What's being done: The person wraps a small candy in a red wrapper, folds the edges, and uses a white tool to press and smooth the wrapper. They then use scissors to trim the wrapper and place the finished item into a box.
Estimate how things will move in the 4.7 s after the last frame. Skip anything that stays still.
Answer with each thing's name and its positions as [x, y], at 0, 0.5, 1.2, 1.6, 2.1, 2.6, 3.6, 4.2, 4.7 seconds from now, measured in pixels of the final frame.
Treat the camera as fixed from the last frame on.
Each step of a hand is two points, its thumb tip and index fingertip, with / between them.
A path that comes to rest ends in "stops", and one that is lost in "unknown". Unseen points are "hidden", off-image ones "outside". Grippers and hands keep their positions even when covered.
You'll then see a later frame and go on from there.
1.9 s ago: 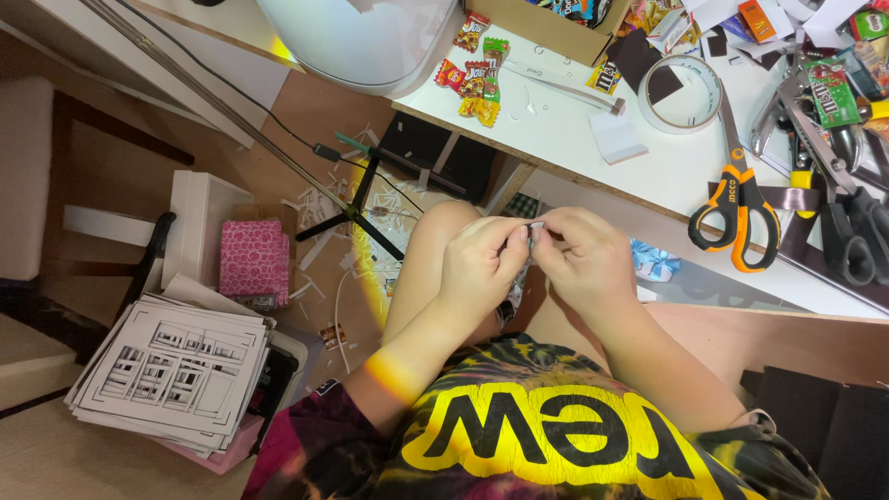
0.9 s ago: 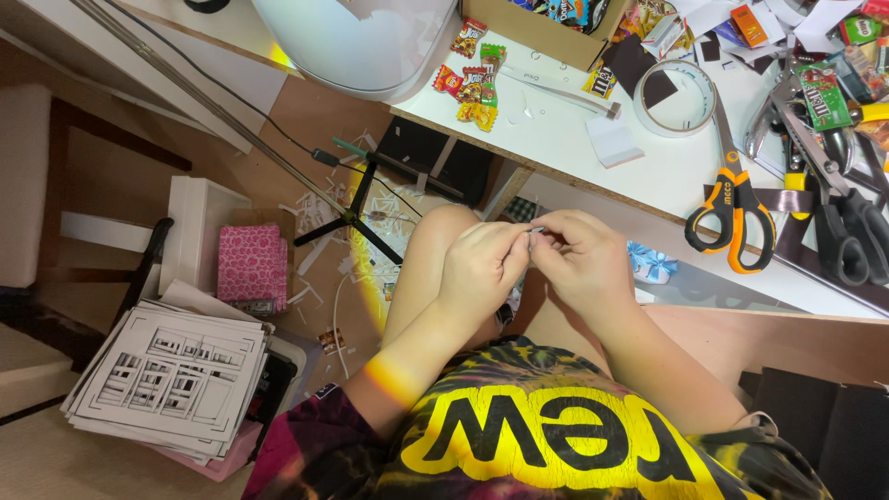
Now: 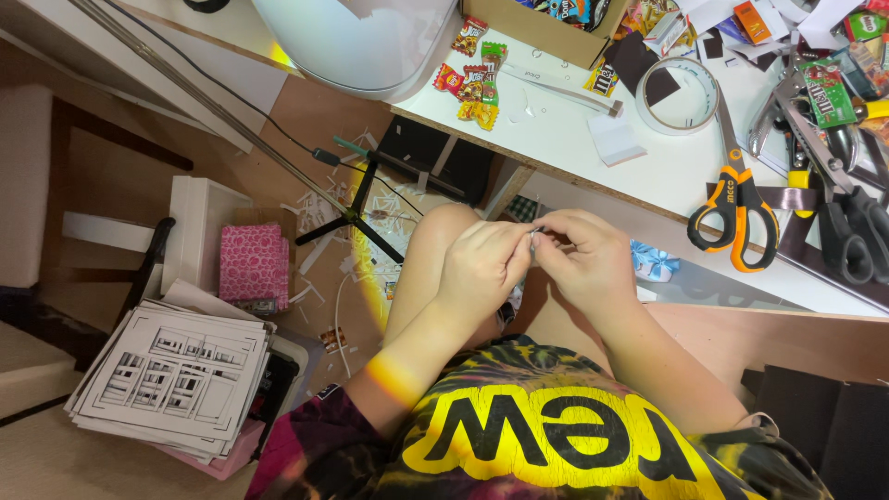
small black magnet strip: [535, 236] [536, 237] [535, 194] [560, 193] [574, 196] [574, 186] [510, 152] [489, 147] [505, 154]
left hand: [532, 235]/[539, 229] [531, 234]/[541, 233] [520, 196]/[534, 194] [552, 194]/[562, 193] [558, 185]/[566, 197] [571, 185]/[574, 189] [500, 158]/[520, 154] [480, 157]/[495, 150] [494, 163]/[499, 155]
right hand: [536, 234]/[536, 225] [538, 235]/[537, 231] [579, 211]/[568, 232] [563, 201]/[559, 200] [591, 192]/[575, 194] [580, 188]/[574, 183] [541, 229]/[539, 226] [538, 204]/[536, 204] [583, 196]/[565, 195]

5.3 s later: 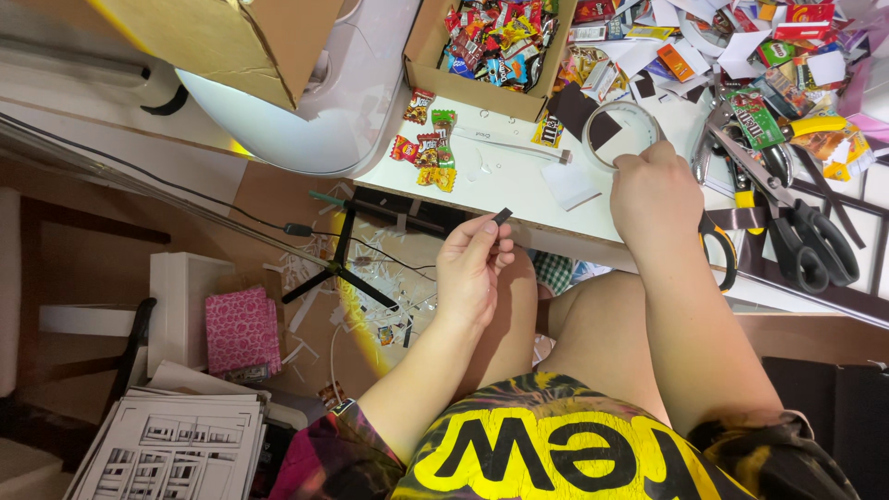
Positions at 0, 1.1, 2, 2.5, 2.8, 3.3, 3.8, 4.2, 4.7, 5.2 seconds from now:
small black magnet strip: [501, 217] [555, 247] [547, 244] [552, 250] [560, 250] [572, 262] [520, 225] [532, 225] hidden hidden
roll of white tape: [622, 136] [597, 205] [601, 197] [615, 201] [603, 205] [647, 246] [688, 220] [630, 196] [639, 220] [626, 222]
left hand: [492, 225]/[496, 218] [544, 251]/[550, 239] [540, 247]/[540, 236] [545, 249]/[545, 241] [559, 251]/[560, 249] [564, 250]/[569, 254] [514, 222]/[523, 225] [529, 233]/[534, 226] [510, 200]/[492, 212] [567, 247]/[565, 241]
right hand: [625, 176]/[622, 169] [571, 233]/[576, 216] [551, 241]/[572, 231] [560, 243]/[576, 233] [561, 247]/[574, 236] [560, 263]/[574, 262] [663, 247]/[652, 244] [587, 232]/[591, 216] [605, 240]/[597, 222] [582, 235]/[583, 219]

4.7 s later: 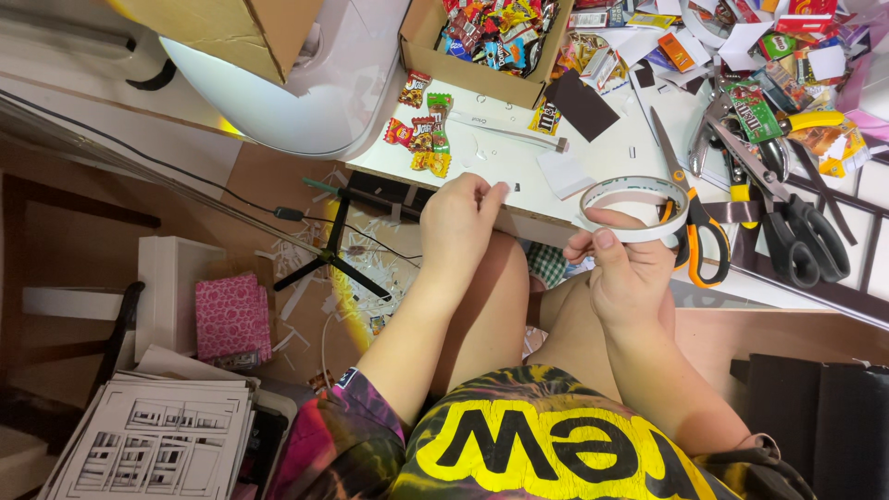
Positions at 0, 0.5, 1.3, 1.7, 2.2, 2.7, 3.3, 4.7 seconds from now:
roll of white tape: [633, 210] [620, 212] [615, 204] [613, 212] [624, 222] [610, 210] [614, 218] [621, 223]
left hand: [504, 187]/[486, 200] [560, 236]/[559, 230] [522, 228]/[533, 208] [529, 234]/[539, 210] [534, 238]/[526, 199] [525, 236]/[528, 201] [541, 243]/[528, 200] [544, 236]/[549, 233]
right hand: [599, 230]/[591, 212] [576, 224]/[578, 209] [547, 228]/[569, 217] [544, 230]/[564, 224] [553, 233]/[576, 226] [545, 235]/[567, 224] [544, 236]/[561, 229] [553, 248]/[567, 236]

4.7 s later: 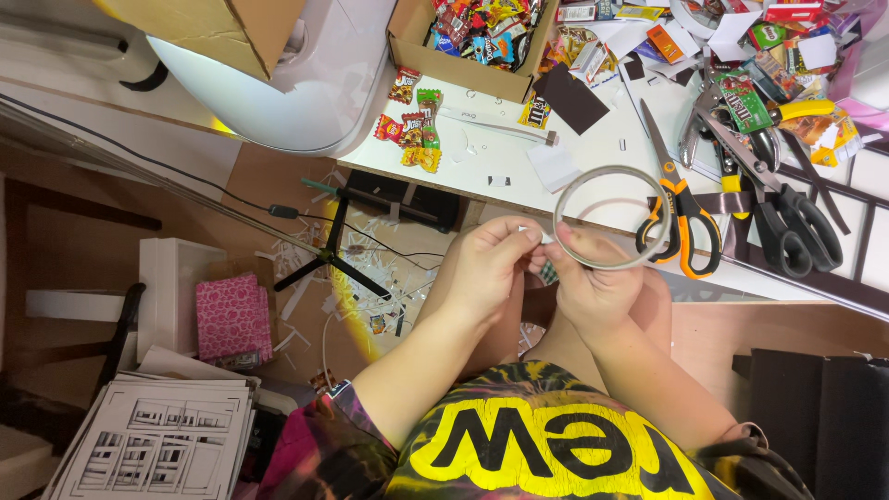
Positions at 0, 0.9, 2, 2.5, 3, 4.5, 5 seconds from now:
small black magnet strip: [535, 233] [553, 238] [541, 230] [550, 248] [547, 252] [539, 260] [541, 252]
roll of white tape: [611, 217] [618, 202] [630, 135] stops
left hand: [537, 231]/[542, 228] [536, 235]/[541, 242] [529, 221]/[543, 245] [552, 238]/[552, 269] [544, 248]/[535, 242] [527, 259]/[532, 261] [532, 250]/[536, 266]
right hand: [546, 243]/[559, 231] [586, 231]/[581, 212] [555, 228]/[548, 219] [571, 241]/[554, 248] [555, 258]/[546, 266] [560, 268]/[554, 276] [558, 256]/[557, 257]

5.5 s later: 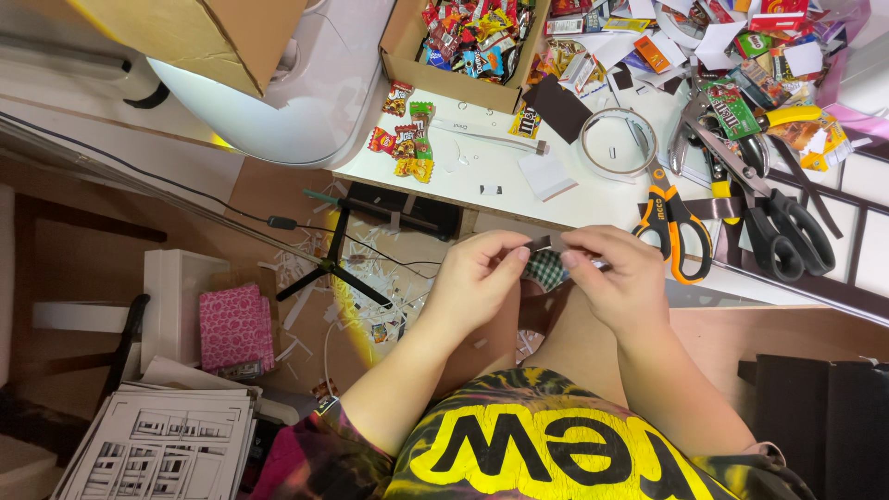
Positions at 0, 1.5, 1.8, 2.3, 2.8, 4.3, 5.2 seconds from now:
small black magnet strip: [540, 243] [574, 201] [597, 193] [607, 198] [553, 242] stops
small paper wrapper, white with red print: [547, 175] [547, 212] [554, 211] [567, 210] [543, 231] [549, 249] [542, 241]
long white tool with metal tip: [490, 135] [497, 148] [533, 155] stops
left hand: [525, 249]/[536, 243] [541, 229]/[544, 218] [531, 216]/[533, 194] [564, 244]/[559, 215] [540, 254]/[542, 208] [543, 248]/[542, 261] [531, 271]/[534, 272]
right hand: [567, 249]/[563, 240] [574, 218]/[585, 206] [618, 202]/[614, 195] [595, 209]/[615, 200] [560, 238]/[566, 236] [567, 235]/[581, 213] [562, 240]/[564, 222]

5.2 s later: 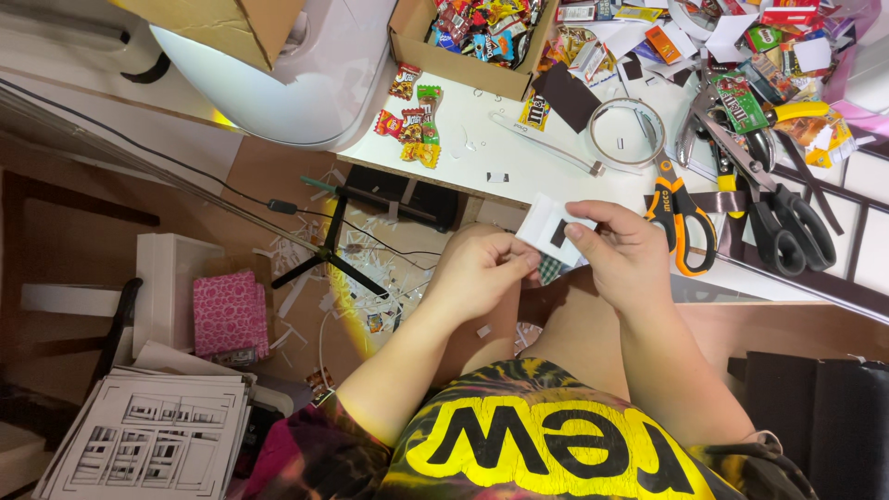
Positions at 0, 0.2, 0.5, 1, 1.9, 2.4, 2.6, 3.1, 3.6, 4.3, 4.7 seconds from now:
small black magnet strip: [560, 233] [554, 234] [540, 227] [531, 239] [515, 258] [535, 262] [542, 275] hidden hidden hidden hidden
small paper wrapper, white with red print: [551, 229] [549, 230] [538, 226] [532, 221] [513, 251] [535, 267] [538, 268] [541, 269] [549, 264] [543, 249] [545, 243]
left hand: [538, 259]/[541, 261] [532, 259]/[536, 245] [514, 235]/[520, 236] [530, 245]/[534, 243] [489, 246]/[495, 249] [515, 260]/[518, 248] [513, 247]/[522, 249] [521, 251]/[523, 257] [531, 263]/[534, 272] [524, 251]/[523, 252] [526, 253]/[527, 255]
right hand: [570, 229]/[573, 211] [566, 233]/[569, 215] [587, 218]/[579, 203] [540, 246]/[541, 235] [560, 243]/[559, 251] [548, 254]/[551, 254] [558, 256]/[549, 263] [558, 255]/[548, 256] [557, 257]/[561, 210] [546, 252]/[558, 245] [550, 248]/[556, 240]

